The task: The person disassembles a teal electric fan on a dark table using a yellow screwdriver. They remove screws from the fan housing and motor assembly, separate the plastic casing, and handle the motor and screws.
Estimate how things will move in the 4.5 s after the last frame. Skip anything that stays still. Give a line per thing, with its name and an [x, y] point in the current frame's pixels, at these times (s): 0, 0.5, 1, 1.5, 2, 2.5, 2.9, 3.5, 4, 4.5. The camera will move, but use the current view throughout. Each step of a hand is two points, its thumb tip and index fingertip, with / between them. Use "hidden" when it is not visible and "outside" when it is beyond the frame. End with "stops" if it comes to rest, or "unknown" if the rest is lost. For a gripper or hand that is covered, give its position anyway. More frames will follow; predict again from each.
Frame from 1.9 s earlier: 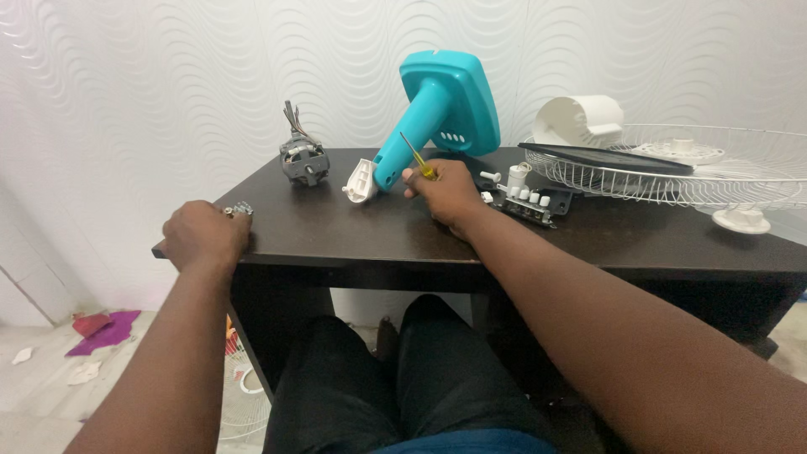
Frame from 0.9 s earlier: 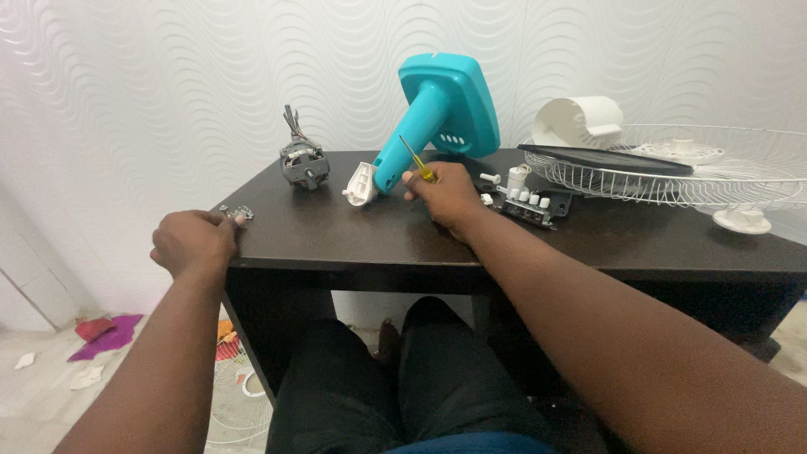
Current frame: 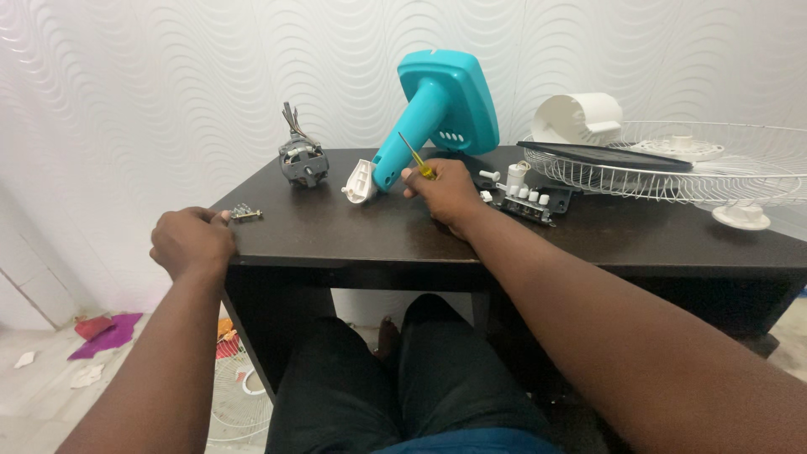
yellow screwdriver: [421, 164] [420, 164] [422, 165] [414, 166] [410, 179] [416, 182] [405, 194] [400, 199] [420, 202] [420, 202]
white plastic neck joint: [359, 182] [359, 182] [359, 182] [359, 182] [363, 173] [361, 169] [356, 161] [363, 156] [402, 153] [448, 130]
left hand: [227, 217]/[218, 224] [223, 215]/[217, 224] [315, 219]/[307, 216] [382, 193]/[338, 149] [381, 181]/[358, 174] [375, 178]/[353, 165] [369, 165]/[347, 163] [370, 159]/[357, 162] [407, 170]/[393, 154] [443, 150]/[425, 148]
right hand: [403, 174]/[408, 190] [405, 174]/[411, 191] [407, 173]/[413, 188] [409, 182]/[410, 168] [415, 186]/[416, 183] [416, 184]/[420, 183] [415, 194]/[420, 194] [406, 199]/[419, 189] [416, 163]/[421, 158] [454, 139]/[458, 151]

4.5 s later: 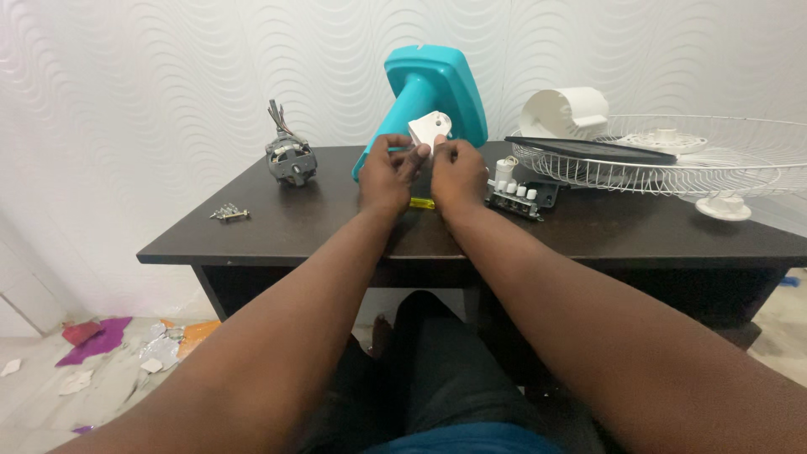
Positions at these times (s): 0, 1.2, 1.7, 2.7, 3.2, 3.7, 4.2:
white plastic neck joint: [430, 130] [479, 158] [483, 165] [476, 171] stops
teal fan base: [422, 101] [422, 101] [422, 101] [420, 107] [446, 99] [450, 96] [431, 97]
left hand: [426, 150]/[409, 148] [449, 187]/[456, 158] [446, 190]/[459, 172] [380, 180]/[346, 171] [398, 167]/[375, 148] [418, 177]/[398, 146] [411, 172]/[403, 143]
right hand: [438, 139]/[442, 151] [473, 159]/[464, 178] [469, 163]/[492, 167] [434, 172]/[445, 170] [407, 177]/[418, 135] [417, 178]/[426, 120] [417, 170]/[425, 126]

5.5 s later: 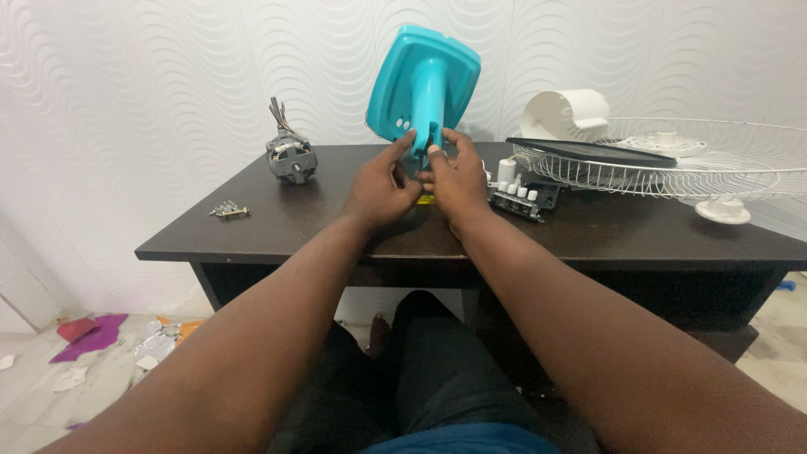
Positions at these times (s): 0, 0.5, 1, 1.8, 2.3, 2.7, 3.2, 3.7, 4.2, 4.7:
yellow screwdriver: [424, 199] [424, 199] [424, 199] [424, 199] [424, 199] [424, 199] [424, 199] [379, 200] [372, 209] [353, 217]
teal fan base: [426, 91] [423, 88] [423, 87] [433, 94] [429, 99] [451, 111] [450, 113] [444, 116] stops
left hand: [416, 183]/[413, 130] [422, 176]/[412, 124] [411, 159]/[409, 123] [415, 166]/[415, 143] [421, 168]/[419, 145] [431, 183]/[410, 140] [402, 183]/[381, 150] [344, 170]/[337, 155] [308, 170]/[312, 174] [296, 171]/[303, 172]
right hand: [431, 148]/[440, 132] [431, 143]/[442, 126] [430, 146]/[438, 126] [445, 138]/[445, 145] [444, 145]/[435, 154] [437, 148]/[432, 168] [410, 185]/[419, 181] [394, 201]/[399, 199] [393, 205]/[397, 204] [371, 210]/[386, 202]

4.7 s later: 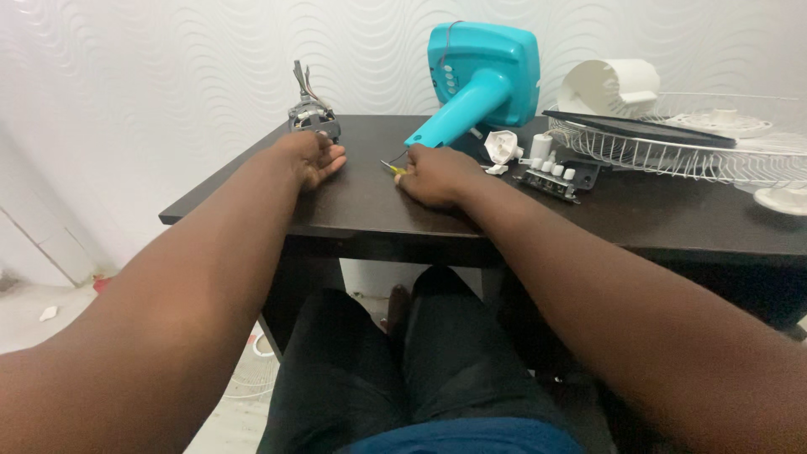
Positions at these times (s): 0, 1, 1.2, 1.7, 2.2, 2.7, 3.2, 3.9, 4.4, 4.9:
grey metal fan motor: [314, 122] [340, 128] [341, 127] [335, 129] [336, 132] [342, 134] [346, 139] [347, 131] [329, 128] [331, 131]
left hand: [324, 140]/[331, 141] [336, 127]/[330, 145] [328, 126]/[327, 144] [304, 129]/[306, 146] [291, 123]/[305, 146] [292, 109]/[303, 128] [295, 114]/[305, 141] [359, 131]/[321, 122] [353, 139]/[302, 131] [314, 125]/[289, 127]

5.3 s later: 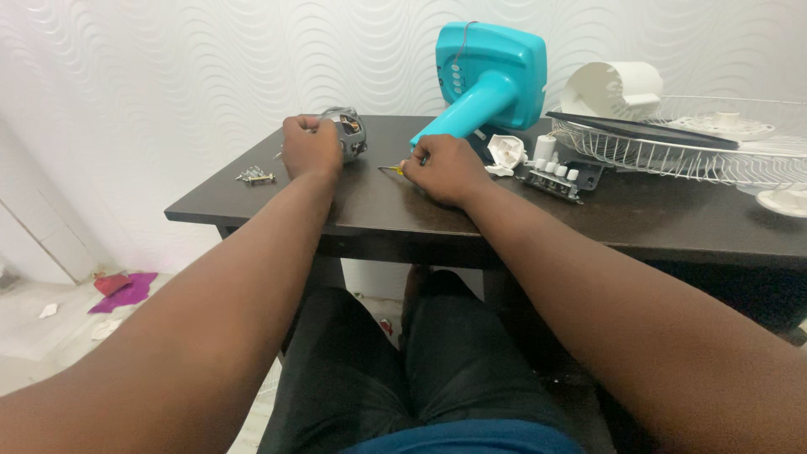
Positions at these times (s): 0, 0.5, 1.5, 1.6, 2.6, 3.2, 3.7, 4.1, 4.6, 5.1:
yellow screwdriver: [397, 168] [398, 166] [405, 166] [408, 167] [433, 165] stops
grey metal fan motor: [342, 132] [344, 132] [356, 131] stops
left hand: [325, 127]/[312, 123] [330, 133]/[319, 124] [349, 141]/[322, 114] [349, 137]/[326, 111] [478, 171]/[473, 164] [496, 182]/[491, 175] [514, 177]/[496, 166] [537, 165]/[513, 153] [564, 183]/[556, 159] [560, 174]/[559, 143]
right hand: [403, 166]/[418, 169] [400, 175]/[415, 169] [413, 168]/[426, 170] [416, 170]/[431, 174] [482, 174]/[489, 176] [503, 186]/[505, 189] [555, 181]/[560, 184] [585, 182]/[603, 183] [587, 184]/[596, 182] [585, 191]/[602, 169]

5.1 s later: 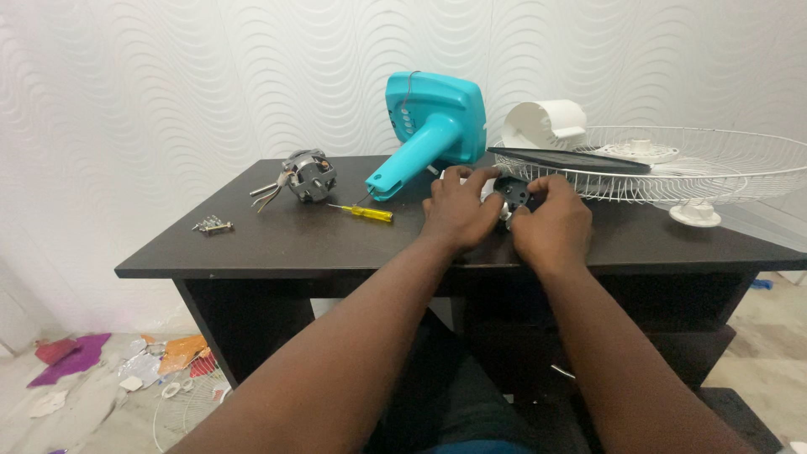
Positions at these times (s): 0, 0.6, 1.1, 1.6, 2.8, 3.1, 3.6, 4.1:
black plastic bracket: [512, 193] [497, 165] [426, 164] [380, 160] [313, 190] [319, 181] [324, 189] [327, 198]
left hand: [498, 200]/[495, 171] [475, 181]/[476, 146] [422, 165]/[407, 153] [379, 160]/[367, 151] [304, 182]/[298, 183] [313, 187]/[308, 191] [293, 191]/[295, 189] [302, 203]/[289, 185]
right hand: [521, 214]/[534, 193] [511, 191]/[526, 155] [449, 189]/[451, 153] [458, 195]/[465, 181] [389, 203]/[388, 199] [334, 195]/[343, 176] [342, 180]/[346, 181] [340, 184]/[343, 179]

